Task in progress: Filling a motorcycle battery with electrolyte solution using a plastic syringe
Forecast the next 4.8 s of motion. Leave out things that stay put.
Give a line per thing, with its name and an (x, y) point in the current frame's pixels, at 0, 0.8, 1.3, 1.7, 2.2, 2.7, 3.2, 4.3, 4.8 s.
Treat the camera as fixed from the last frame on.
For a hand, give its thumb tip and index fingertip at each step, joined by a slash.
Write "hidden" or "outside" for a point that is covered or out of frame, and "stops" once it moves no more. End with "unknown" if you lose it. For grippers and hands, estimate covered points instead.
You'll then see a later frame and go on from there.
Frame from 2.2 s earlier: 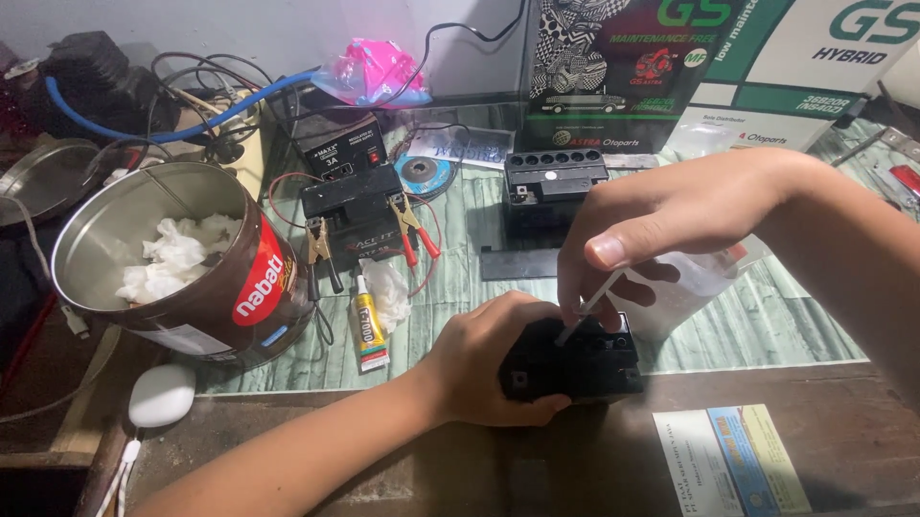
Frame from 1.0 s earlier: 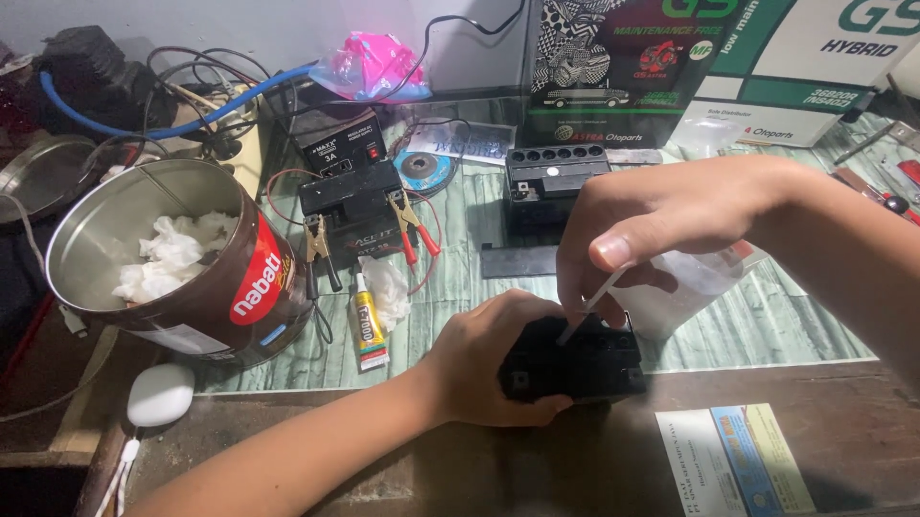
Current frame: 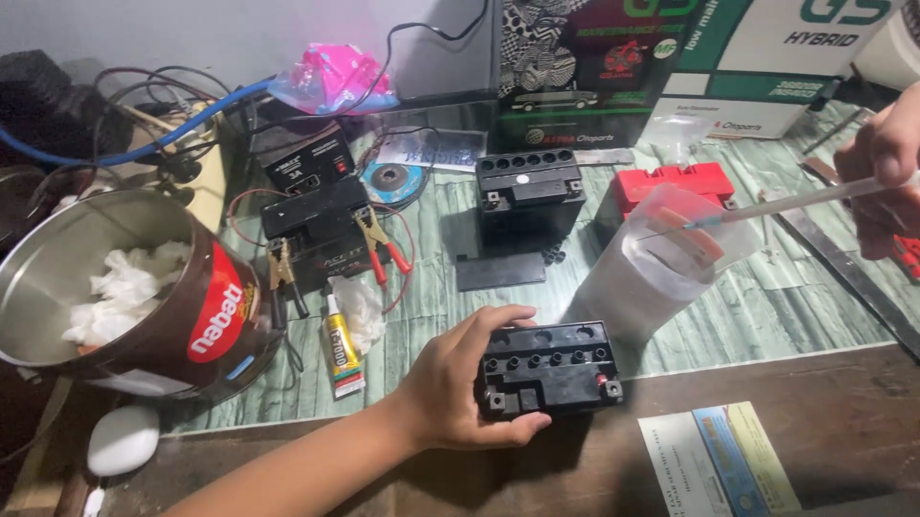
thin plastic syringe: (802, 201) (896, 231) (882, 229) (860, 224) (813, 226) (774, 285) (776, 285) (588, 318) (561, 331)
left hand: (542, 424)/(528, 318) (501, 350)/(537, 311) (515, 228)/(586, 237) (519, 226)/(588, 243) (536, 232)/(592, 248) (514, 264)/(571, 274) (509, 347)/(546, 306) (474, 350)/(502, 313) (483, 349)/(502, 315)
right hand: (904, 175)/(903, 200) outside/(897, 234) outside/(912, 236) outside/(888, 232) outside/(885, 234) (830, 323)/(827, 315) (803, 343)/(803, 319) (610, 311)/(586, 318) (560, 347)/(549, 339)

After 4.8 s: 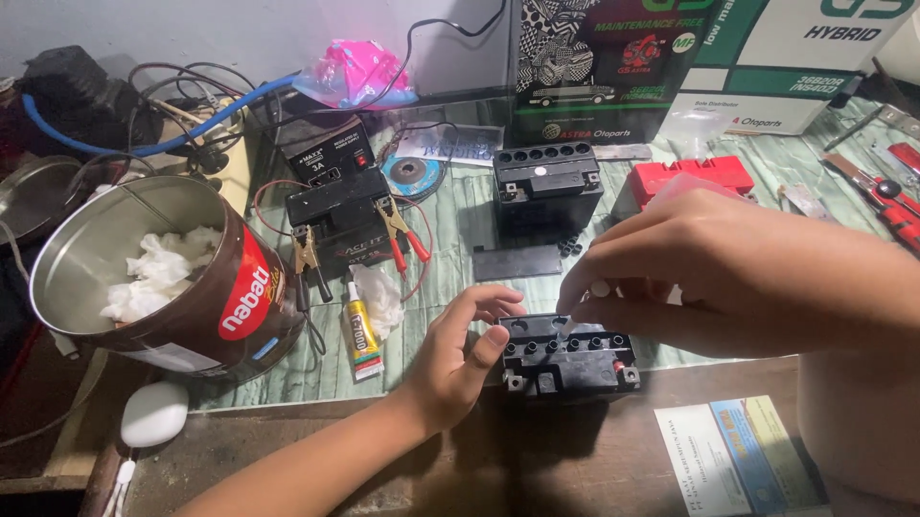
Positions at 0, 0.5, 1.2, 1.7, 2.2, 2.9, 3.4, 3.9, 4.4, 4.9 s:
left hand: (501, 330)/(519, 301) (519, 333)/(535, 315) (540, 346)/(555, 337) (542, 353)/(560, 339) (548, 362)/(557, 339) (560, 344)/(542, 338) (559, 350)/(541, 337) (534, 442)/(469, 299) (566, 477)/(487, 322) (557, 487)/(482, 326)
right hand: (578, 322)/(567, 318) (565, 337)/(582, 337) (571, 323)/(562, 324) (574, 330)/(566, 334) (563, 334)/(566, 348) (597, 294)/(609, 288) (611, 252)/(613, 255) (621, 438)/(634, 315) (604, 469)/(627, 334) (590, 487)/(626, 333)

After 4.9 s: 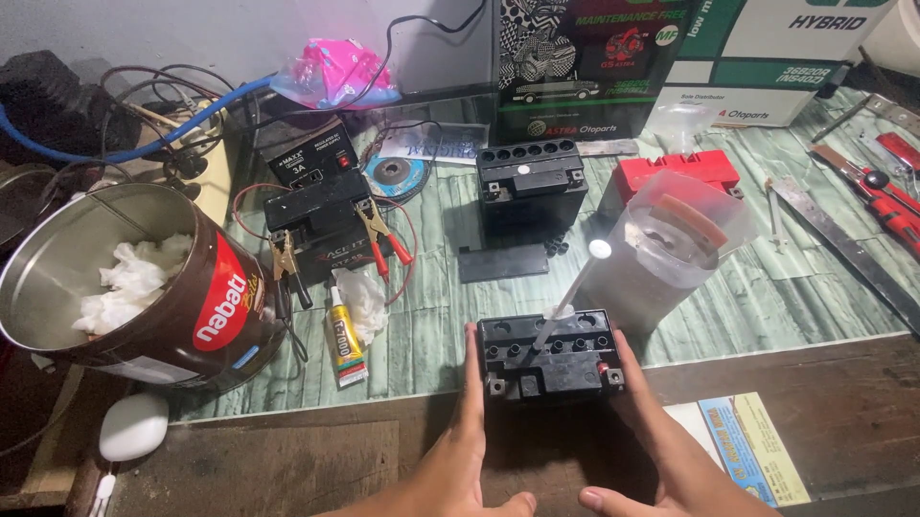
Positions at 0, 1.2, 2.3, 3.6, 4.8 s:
left hand: (542, 489)/(466, 327) (532, 473)/(450, 324) (537, 417)/(497, 280) (537, 414)/(508, 317) (541, 414)/(509, 317)
right hand: (577, 489)/(612, 331) (592, 478)/(602, 330) (547, 409)/(547, 316) stops

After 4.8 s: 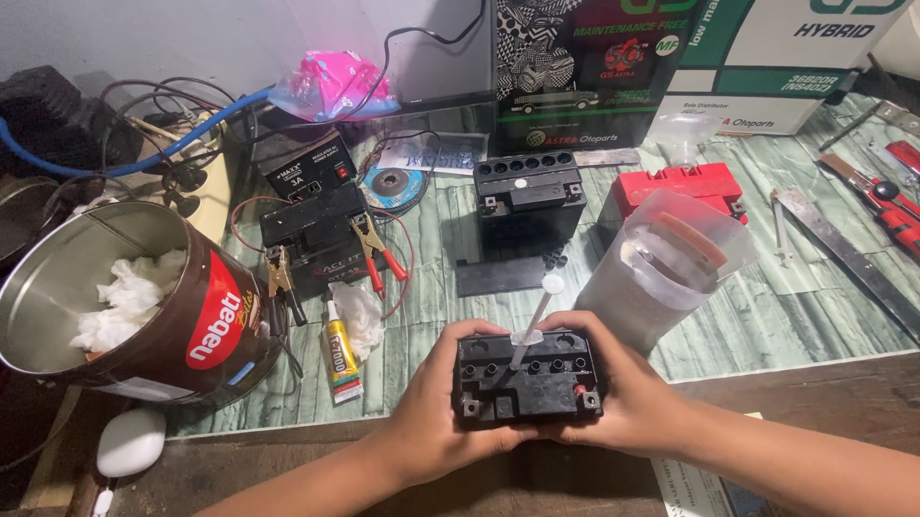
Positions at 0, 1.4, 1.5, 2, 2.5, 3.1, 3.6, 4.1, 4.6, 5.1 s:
right hand: (543, 437)/(541, 333) (542, 436)/(539, 335) (542, 436)/(539, 335) (541, 438)/(540, 332) (539, 437)/(545, 308) (552, 428)/(543, 325) stops

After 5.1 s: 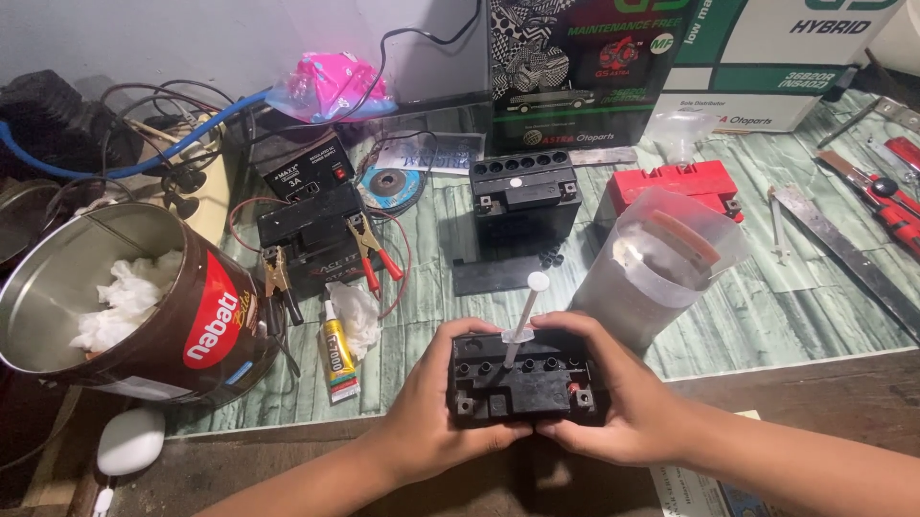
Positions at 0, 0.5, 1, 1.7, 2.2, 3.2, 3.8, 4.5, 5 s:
thin plastic syringe: (520, 326) (520, 326) (520, 326) (503, 349) (503, 349) hidden hidden (840, 242) (806, 242)
right hand: (546, 424)/(535, 327) (543, 431)/(533, 336) (613, 396)/(656, 242) (491, 337)/(526, 379) (480, 328)/(505, 376) unknown

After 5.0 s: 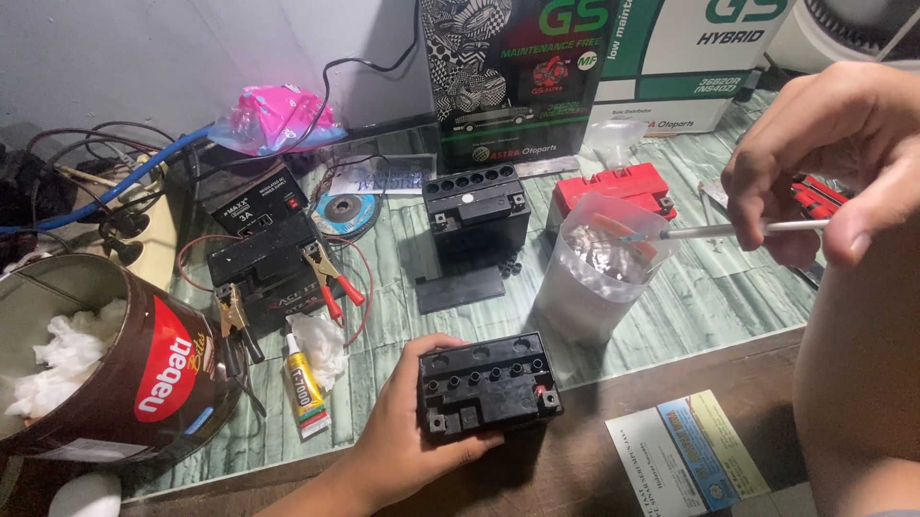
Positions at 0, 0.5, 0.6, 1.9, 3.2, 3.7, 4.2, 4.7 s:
thin plastic syringe: (726, 230) (715, 220) (715, 220) (636, 263) (506, 329) (506, 322) (498, 342) (497, 342)
left hand: (493, 444)/(461, 350) (493, 444)/(461, 350) (493, 444)/(461, 350) (465, 417)/(442, 328) (499, 356)/(500, 332) (503, 346)/(499, 323) (499, 362)/(488, 342) (500, 360)/(486, 348)
right hand: (846, 257)/(751, 243) (809, 255)/(770, 238) (809, 256)/(772, 239) (669, 263)/(616, 237) (514, 328)/(509, 333) (515, 316)/(515, 320) (505, 346)/(506, 344) (507, 348)/(510, 341)

